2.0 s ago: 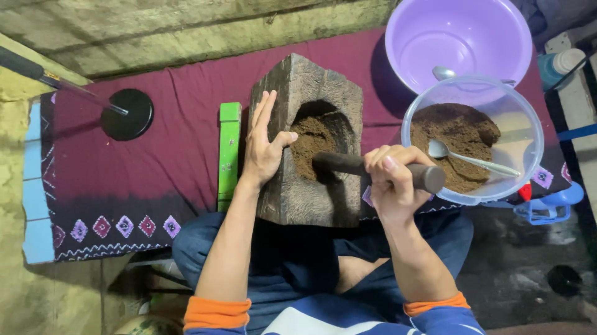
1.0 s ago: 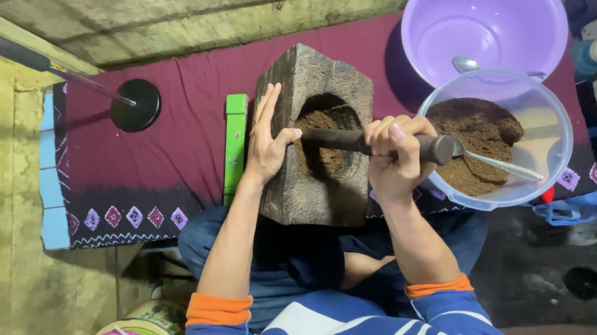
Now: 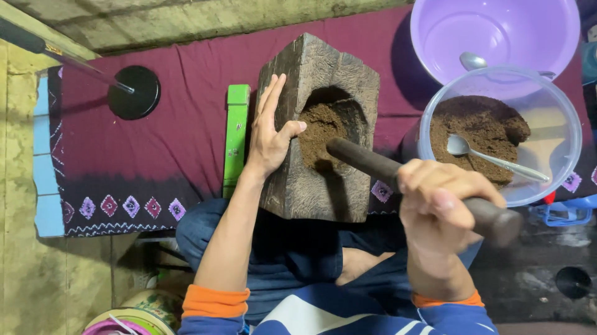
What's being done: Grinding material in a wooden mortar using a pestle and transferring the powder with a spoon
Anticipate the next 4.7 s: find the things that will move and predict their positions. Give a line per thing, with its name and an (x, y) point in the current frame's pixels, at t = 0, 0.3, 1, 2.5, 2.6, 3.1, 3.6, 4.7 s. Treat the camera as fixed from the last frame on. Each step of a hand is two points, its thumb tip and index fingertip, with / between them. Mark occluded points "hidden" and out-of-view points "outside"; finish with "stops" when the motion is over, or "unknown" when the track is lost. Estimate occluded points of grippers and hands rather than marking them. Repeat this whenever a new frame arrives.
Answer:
dark wooden pestle: (410, 181) (413, 171) (449, 168) (393, 147) (393, 149) (385, 138) (398, 160) (442, 181)
right hand: (436, 197)/(438, 206) (442, 180)/(443, 193) (518, 181)/(513, 201) (413, 133)/(421, 151) (414, 142)/(421, 158) (434, 124)/(436, 144) (429, 155)/(432, 169) (511, 199)/(502, 212)

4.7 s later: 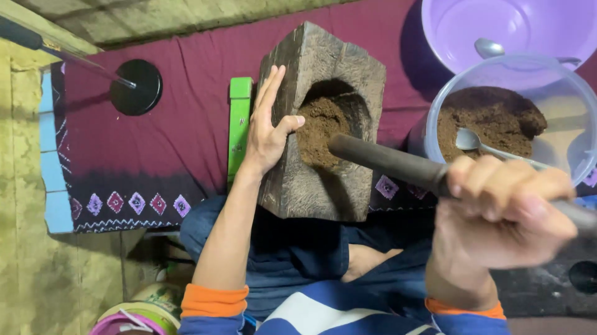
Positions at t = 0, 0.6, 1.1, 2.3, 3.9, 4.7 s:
dark wooden pestle: (446, 181) (388, 164) (468, 126) (446, 133) (391, 110) (386, 123)
wooden block mortar: (324, 126) (319, 127) (314, 124) (317, 124) (298, 122) (306, 130)
left hand: (298, 120)/(284, 69) (298, 117)/(281, 68) (295, 117)/(278, 70) (301, 120)/(279, 67) (291, 119)/(268, 70) (290, 119)/(270, 74)
right hand: (521, 201)/(511, 215) (411, 151)/(422, 170) (548, 135)/(542, 156) (536, 147)/(521, 171) (476, 96)/(463, 111) (419, 90)/(426, 120)

